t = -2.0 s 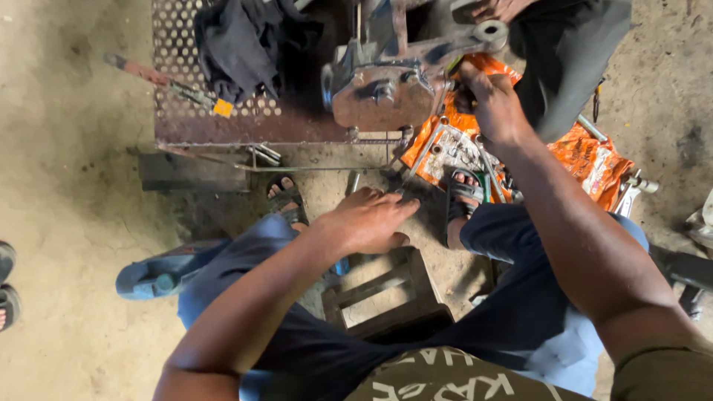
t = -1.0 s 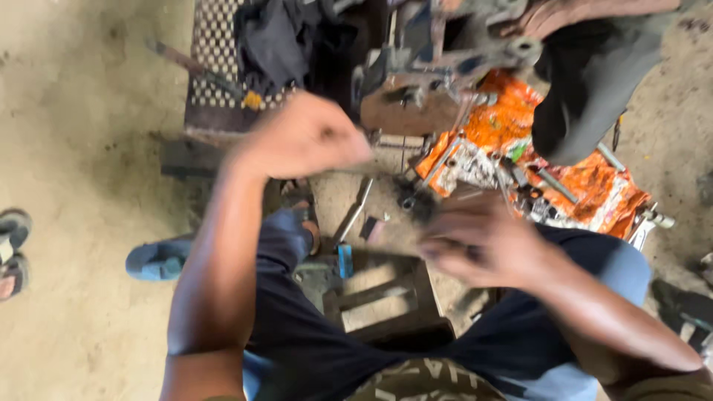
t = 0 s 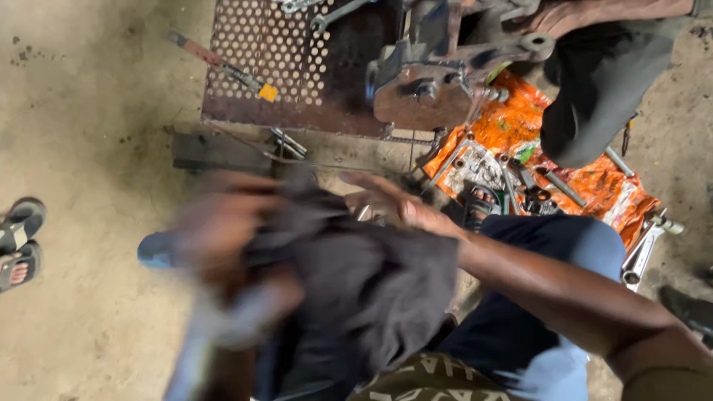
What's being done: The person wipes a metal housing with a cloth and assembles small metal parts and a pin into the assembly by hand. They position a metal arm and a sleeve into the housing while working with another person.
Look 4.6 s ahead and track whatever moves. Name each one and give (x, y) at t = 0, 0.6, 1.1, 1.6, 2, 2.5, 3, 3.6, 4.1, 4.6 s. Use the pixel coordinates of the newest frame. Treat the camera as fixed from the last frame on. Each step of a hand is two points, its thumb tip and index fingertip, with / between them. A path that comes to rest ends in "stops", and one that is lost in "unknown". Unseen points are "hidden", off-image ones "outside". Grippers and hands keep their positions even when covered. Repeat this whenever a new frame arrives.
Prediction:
black cloth rag: (356, 278) (334, 272) (555, 116) (399, 221) (374, 346) (178, 89) (208, 81) (188, 92) (256, 94) (248, 94)
hacksaw blade with orange tip: (225, 67) (225, 67) (225, 67) (225, 67) (225, 67) (225, 67) (225, 67) (225, 67) (260, 70) (245, 74)
bunch of steel wrenches: (323, 11) (323, 11) (323, 11) (323, 11) (323, 11) (323, 11) (323, 11) (326, 6) (330, 6) (280, 6)
left hand: (283, 202)/(241, 146) (327, 271)/(319, 228) (314, 277)/(348, 217) (441, 385)/(393, 286) (386, 361)/(375, 315) (190, 90)/(174, 80) (202, 58)/(195, 69) (174, 66)/(170, 81) (254, 81)/(228, 44) (243, 73)/(222, 47)
right hand: (377, 239)/(371, 239) (342, 266)/(356, 240) (516, 132)/(517, 108) (401, 254)/(393, 217) (376, 336)/(379, 320) (295, 279)/(296, 264) (369, 27)/(366, 2) (393, 21)/outside (388, 22)/outside (374, 24)/outside

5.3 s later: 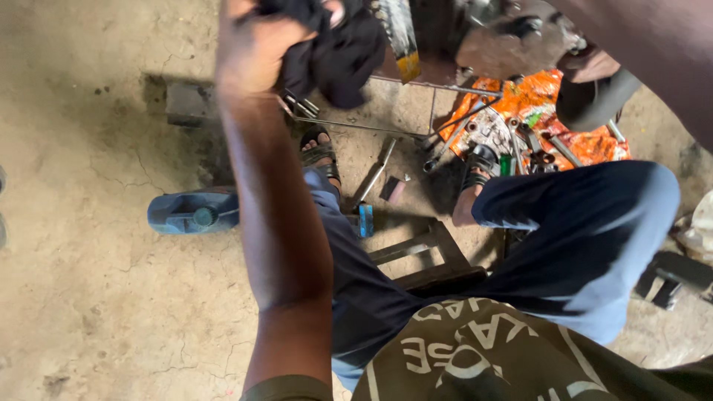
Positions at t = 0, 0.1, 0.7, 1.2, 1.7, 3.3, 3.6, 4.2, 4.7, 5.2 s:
black cloth rag: (332, 50) (305, 50) (234, 41) (229, 61) (252, 53) (216, 46) (260, 80) (373, 119) (383, 128) (347, 123)
hacksaw blade with orange tip: (397, 31) (447, 44) hidden hidden hidden hidden hidden hidden hidden hidden
bunch of steel wrenches: (521, 17) (542, 28) (508, 101) (493, 133) (484, 133) (503, 127) stops
left hand: (306, 19)/(302, 8) (268, 5)/outside (203, 18)/(210, 6) (276, 40)/(271, 29) (331, 66)/(320, 53) (204, 14)/outside (277, 31)/(245, 14) (380, 99)/(382, 75) (406, 119)/(408, 89) (378, 88)/(374, 71)
right hand: (500, 112)/(505, 106) (530, 122)/(535, 121) (552, 188)/(559, 194) (492, 148)/(499, 147) (472, 157)/(473, 154) (588, 112)/(580, 104) (526, 53)/(510, 21) (433, 97)/(403, 69) (429, 101)/(407, 82) (456, 110)/(400, 93)

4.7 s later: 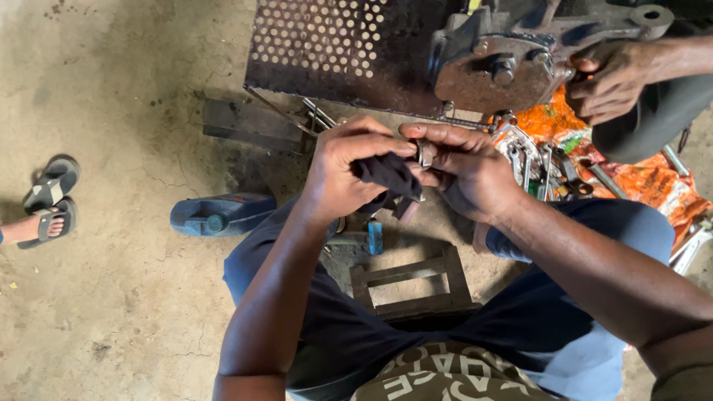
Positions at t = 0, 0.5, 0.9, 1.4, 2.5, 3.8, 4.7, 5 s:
black cloth rag: (384, 178) (343, 176) (259, 37) (339, 25) stops
metal gearbox housing with splined shaft: (501, 56) (501, 56) (501, 56) (501, 56) (501, 56) (492, 54) (515, 72) (501, 72)
large hex nut: (424, 154) (425, 167) (418, 172) (441, 166) hidden hidden hidden hidden
left hand: (405, 176)/(406, 148) (370, 149)/(365, 135) (271, 24)/(238, 1) (426, 158)/(428, 116) (523, 238)/(529, 195) unknown
right hand: (436, 153)/(414, 131) (457, 173)/(402, 146) (427, 179)/(398, 151) (421, 184)/(418, 162) (541, 193)/(494, 195) (563, 7)/(553, 8) (468, 127)/(495, 113) (423, 138)/(464, 131)

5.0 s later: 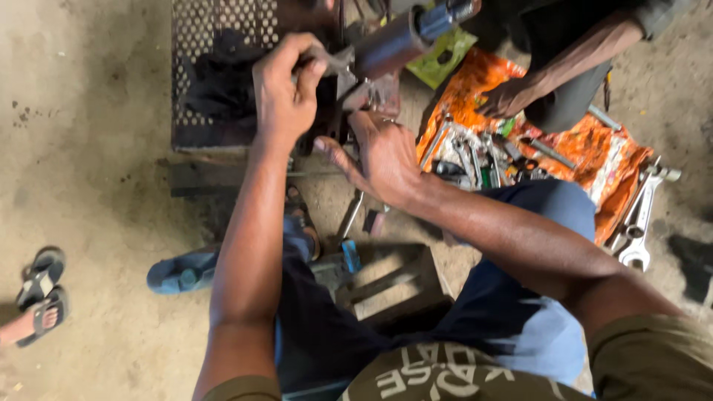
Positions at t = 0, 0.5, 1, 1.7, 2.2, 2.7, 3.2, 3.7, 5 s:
large hex nut: hidden hidden hidden (433, 130) (434, 117) (442, 107) (453, 74) (453, 85) hidden
thin metal washer: hidden hidden hidden hidden hidden (403, 122) (391, 115) (391, 111) hidden
left hand: (321, 55)/(315, 47) (298, 65)/(281, 43) (302, 59)/(287, 35) (438, 150)/(428, 100) (418, 143)/(422, 124) (406, 127)/(397, 110) (398, 118)/(391, 102) (396, 115)/(386, 94) (485, 47)/(468, 41)
right hand: (321, 150)/(358, 134) (469, 43)/(469, 40) (464, 116)/(459, 113) (457, 140)/(404, 103) (445, 140)/(403, 97) (434, 111)/(432, 114) (471, 72)/(458, 73) (444, 101)/(471, 63) (484, 34)/outside

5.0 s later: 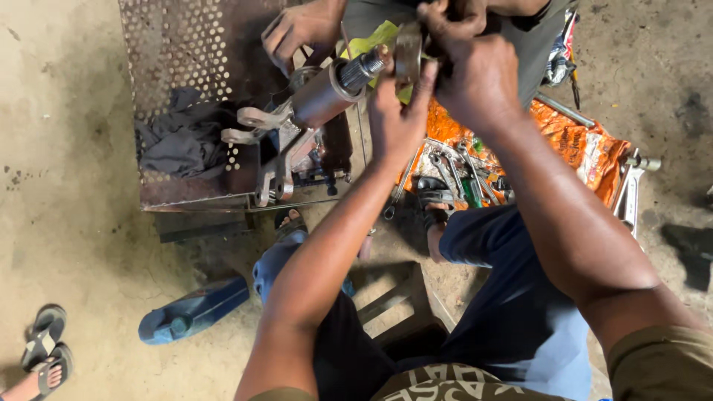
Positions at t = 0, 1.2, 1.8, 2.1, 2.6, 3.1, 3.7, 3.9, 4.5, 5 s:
black cloth rag: (184, 136) (184, 136) (184, 136) (184, 136) (184, 136) (184, 136) (184, 136) (184, 136) (184, 136) (77, 108)
metal gearbox housing with splined shaft: (301, 125) (286, 132) (299, 137) (297, 129) (303, 122) (294, 127) (297, 155) (307, 129) (341, 113) (341, 113)
curved metal pitman arm: (412, 58) (408, 92) (416, 98) (431, 94) (441, 84) (415, 99) (416, 108) (410, 119) (390, 145) (415, 112)
left hand: (436, 74)/(420, 67) (365, 97)/(334, 45) (360, 108)/(330, 50) (234, 87)/(227, 75) (262, 123)/(234, 95) (269, 118)/(247, 97) (324, 72)/(299, 29) (313, 81)/(298, 44) (157, 129)/(105, 104) (51, 147)/outside
right hand: (432, 62)/(428, 7) (427, 124)/(424, 83) (438, 128)/(427, 80) (446, 110)/(435, 71) (458, 100)/(453, 65) (433, 121)/(418, 70) (455, 48)/(435, 78) (428, 42)/(414, 75) (405, 94)/(394, 127) (435, 119)/(404, 129)

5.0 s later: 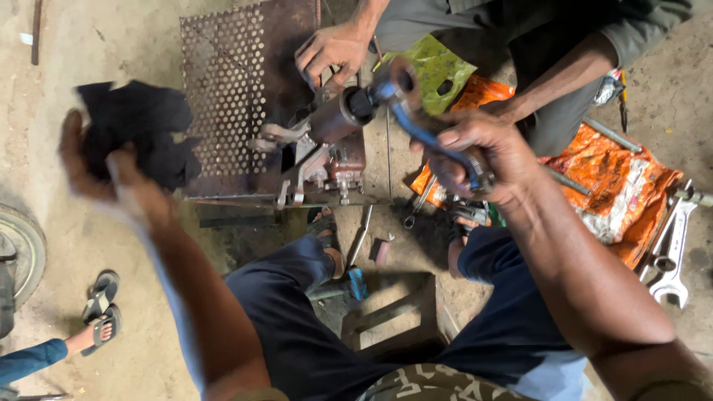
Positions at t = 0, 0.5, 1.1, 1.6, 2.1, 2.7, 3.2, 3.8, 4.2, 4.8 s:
black cloth rag: (139, 131) (330, 214) (384, 106) (350, 100) (369, 133) (348, 117) (272, 111) (312, 157) (189, 171) (257, 144)
curved metal pitman arm: (429, 131) (359, 245) (333, 284) (337, 277) (335, 279) (340, 266) (373, 211) (349, 223) (391, 190) (397, 181)
left hand: (124, 156)/(85, 123) (322, 205)/(298, 183) (385, 115)/(368, 79) (328, 86)/(334, 53) (379, 118)/(371, 85) (340, 84)/(346, 49) (298, 114)/(259, 59) (305, 174)/(284, 158) (187, 174)/(161, 155) (266, 141)/(239, 102)
right hand: (446, 141)/(419, 147) (345, 282)/(340, 255) (341, 312)/(341, 277) (347, 309)/(341, 246) (346, 309)/(343, 242) (344, 295)/(335, 267) (372, 236)/(362, 212) (348, 268)/(344, 218) (387, 217)/(366, 184) (407, 173)/(369, 183)

